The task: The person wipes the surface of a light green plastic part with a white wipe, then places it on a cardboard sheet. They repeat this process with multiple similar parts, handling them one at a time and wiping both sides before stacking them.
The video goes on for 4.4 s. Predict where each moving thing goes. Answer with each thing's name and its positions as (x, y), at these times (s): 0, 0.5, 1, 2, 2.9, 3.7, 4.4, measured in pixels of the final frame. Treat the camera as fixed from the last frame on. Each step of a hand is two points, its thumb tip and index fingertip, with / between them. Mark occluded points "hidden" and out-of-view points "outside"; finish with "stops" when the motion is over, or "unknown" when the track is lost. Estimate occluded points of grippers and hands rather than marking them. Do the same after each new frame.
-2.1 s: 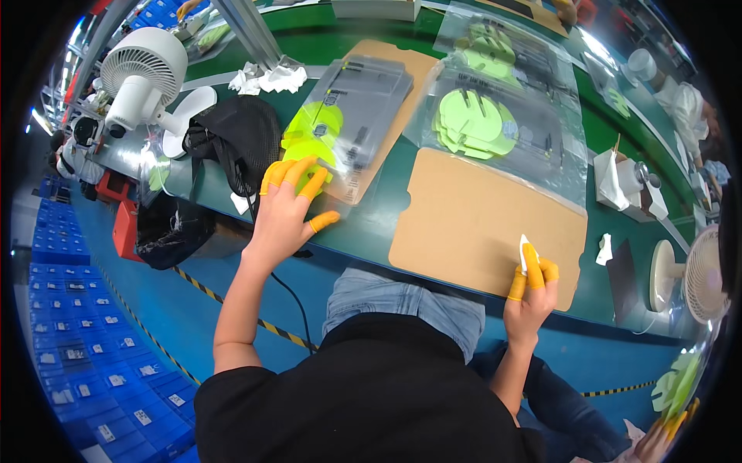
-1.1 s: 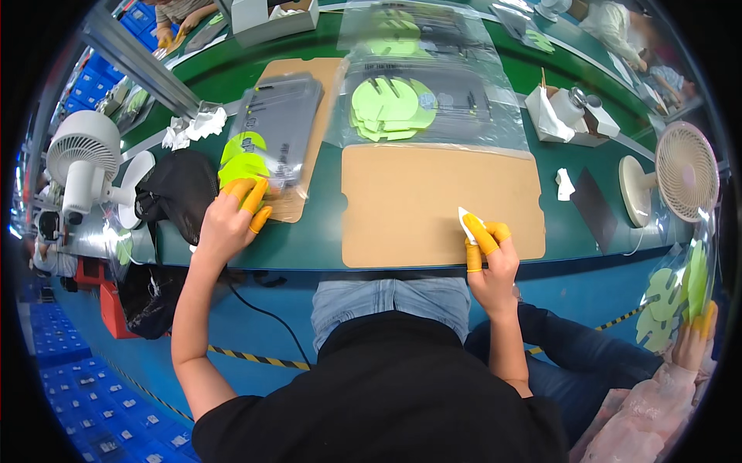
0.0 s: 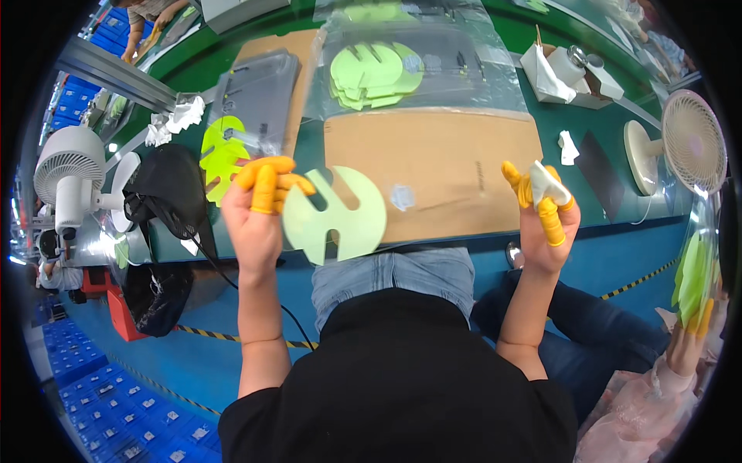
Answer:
clear plastic sheet with light green tab: (397, 199) (432, 200) (431, 176) (432, 152) (450, 144) (435, 157) (406, 199)
folded white wipe: (546, 185) (541, 172) (590, 193) (584, 171) (590, 197) (517, 199) (454, 226)
left hand: (265, 173)/(283, 163) (349, 202)/(355, 173) (359, 239)/(374, 222) (336, 198)/(366, 189) (352, 161)/(360, 152) (336, 180)/(348, 173) (311, 197)/(319, 181)
right hand: (545, 206)/(542, 178) (544, 202)/(544, 168) (597, 211)/(594, 190) (592, 200)/(589, 170) (589, 221)/(587, 194) (522, 217)/(524, 196) (482, 243)/(465, 220)

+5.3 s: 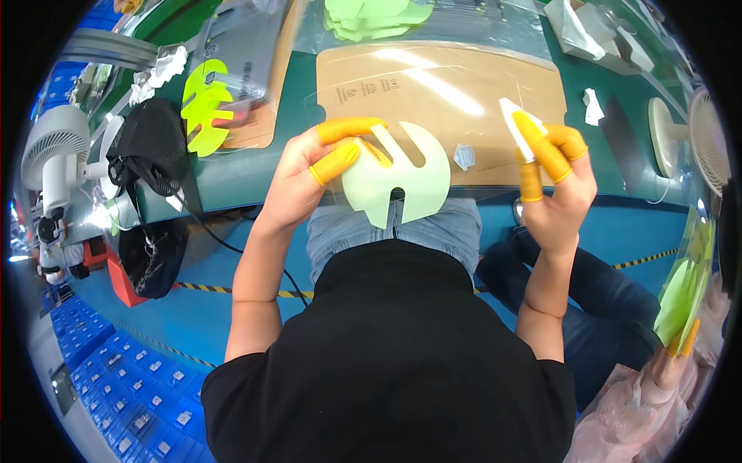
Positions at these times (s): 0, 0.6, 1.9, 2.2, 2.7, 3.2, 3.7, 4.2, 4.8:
clear plastic sheet with light green tab: (446, 145) (431, 158) (431, 150) (438, 147) (441, 146) (424, 156) (430, 148) (426, 146) (419, 148)
folded white wipe: (517, 126) (412, 157) (445, 120) (493, 114) (447, 85) (425, 136) (463, 133) (448, 138) (510, 137)
left hand: (352, 151)/(373, 127) (358, 147)/(381, 134) (332, 148)/(353, 126) (335, 147)/(355, 124) (337, 156)/(352, 131) (325, 145)/(340, 120) (324, 145)/(339, 121) (316, 146)/(330, 119) (307, 152)/(326, 125)
right hand: (524, 154)/(525, 126) (451, 188)/(433, 161) (485, 162)/(461, 126) (514, 159)/(505, 134) (465, 136)/(466, 121) (457, 181)/(453, 165) (488, 183)/(480, 156) (480, 191)/(471, 159) (540, 184)/(527, 149)

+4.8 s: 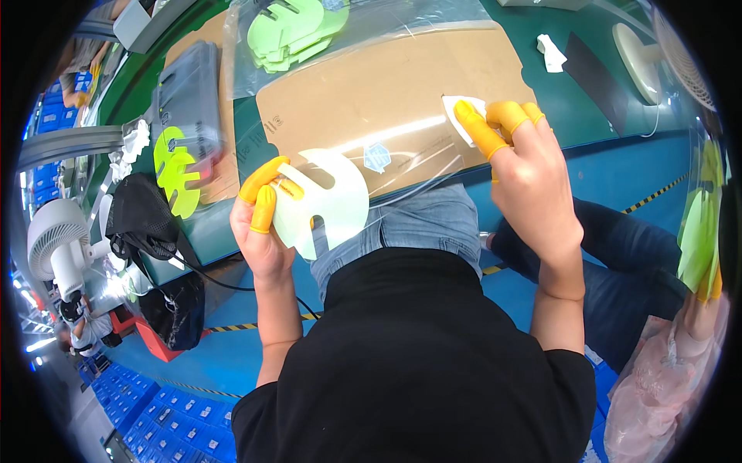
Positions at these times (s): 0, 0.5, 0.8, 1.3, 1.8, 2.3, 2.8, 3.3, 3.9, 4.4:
clear plastic sheet with light green tab: (373, 156) (374, 165) (376, 166) (369, 151) (356, 137) (361, 142) (340, 124) (272, 95) (203, 105) (195, 118)
folded white wipe: (461, 117) (429, 68) (423, 63) (385, 182) (430, 143) (491, 102) (367, 240) (345, 229) (358, 241) (354, 245)
left hand: (266, 194)/(279, 162) (270, 206)/(281, 178) (273, 204)/(282, 175) (269, 185)/(277, 157) (255, 187)/(265, 156) (260, 175)/(265, 150) (261, 172)/(258, 144) (207, 176)/(201, 146) (177, 189)/(176, 162) (176, 202)/(172, 178)
right hand: (509, 157)/(482, 124) (489, 91)/(451, 64) (489, 90)/(441, 60) (429, 208)/(413, 188) (457, 175)/(441, 148) (515, 138)/(491, 97) (415, 231)/(371, 222) (383, 240)/(350, 225) (437, 104)/(407, 92) (435, 93)/(426, 91)

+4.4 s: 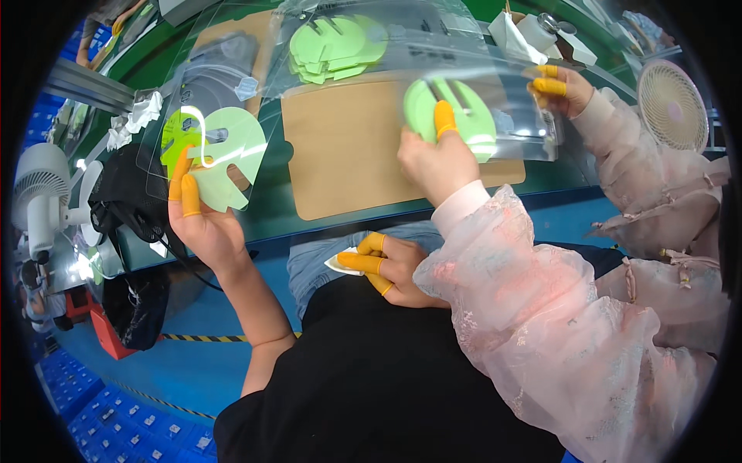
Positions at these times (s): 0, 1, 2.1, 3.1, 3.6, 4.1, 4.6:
clear plastic sheet with light green tab: (226, 102) (219, 105) (254, 121) (280, 116) (280, 102) (330, 124) (341, 145)
folded white wipe: (342, 262) (339, 264) (275, 195) (296, 194) (380, 217) (394, 163) (335, 105)
left hand: (185, 179)/(186, 155) (179, 187)/(180, 162) (206, 188)/(201, 162) (222, 176)/(217, 150) (216, 156)/(220, 130) (239, 166)/(245, 136) (257, 192)/(262, 157)
right hand: (437, 133)/(431, 130) (369, 275)/(347, 261) (315, 209)/(285, 185) (336, 211)/(302, 189) (407, 231)/(383, 215) (415, 189)/(396, 159) (375, 140)/(351, 111)

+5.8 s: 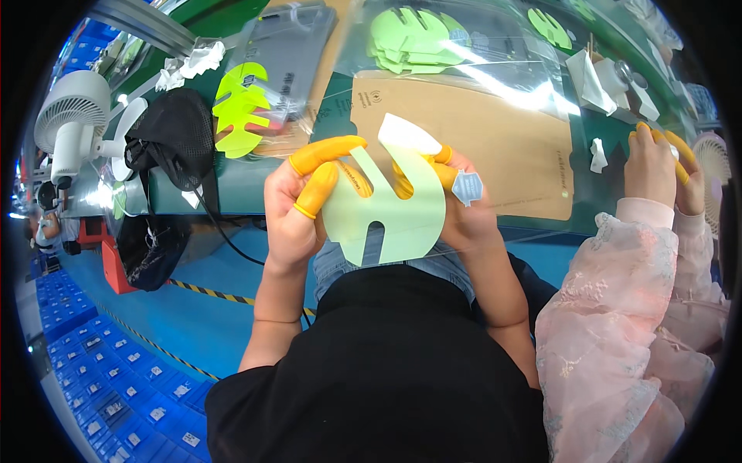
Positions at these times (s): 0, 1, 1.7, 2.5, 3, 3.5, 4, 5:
clear plastic sheet with light green tab: (450, 176) (422, 142) (465, 28) (462, 42) stops
folded white wipe: (406, 137) (546, 151) (447, 225) (445, 209) (461, 218) (457, 225) (438, 229) (419, 249)
left hand: (333, 171)/(354, 142) (300, 150)/(318, 123) (388, 0)/(404, 2) (372, 136)/(373, 86) (441, 73)/(442, 45) (446, 82)/(464, 24) outside (355, 177)/(356, 146)
right hand: (441, 170)/(411, 144) (550, 175)/(541, 164) (464, 241)/(450, 235) (460, 222)/(447, 217) (475, 230)/(465, 226) (468, 237)/(457, 230) (454, 240)/(442, 235) (433, 266)/(421, 248)

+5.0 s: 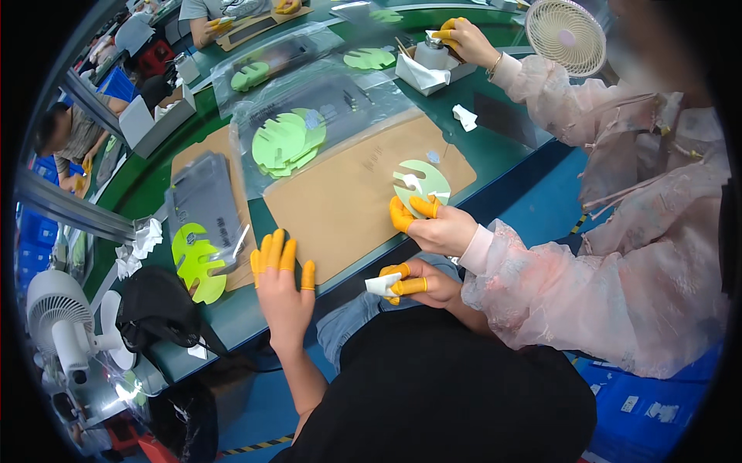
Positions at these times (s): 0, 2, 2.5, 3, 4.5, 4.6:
folded white wipe: (383, 285) (361, 310) (358, 311) hidden (354, 310) (355, 309)
right hand: (402, 288)/(384, 284) (375, 313)/(364, 313) (373, 313)/(363, 313) unknown

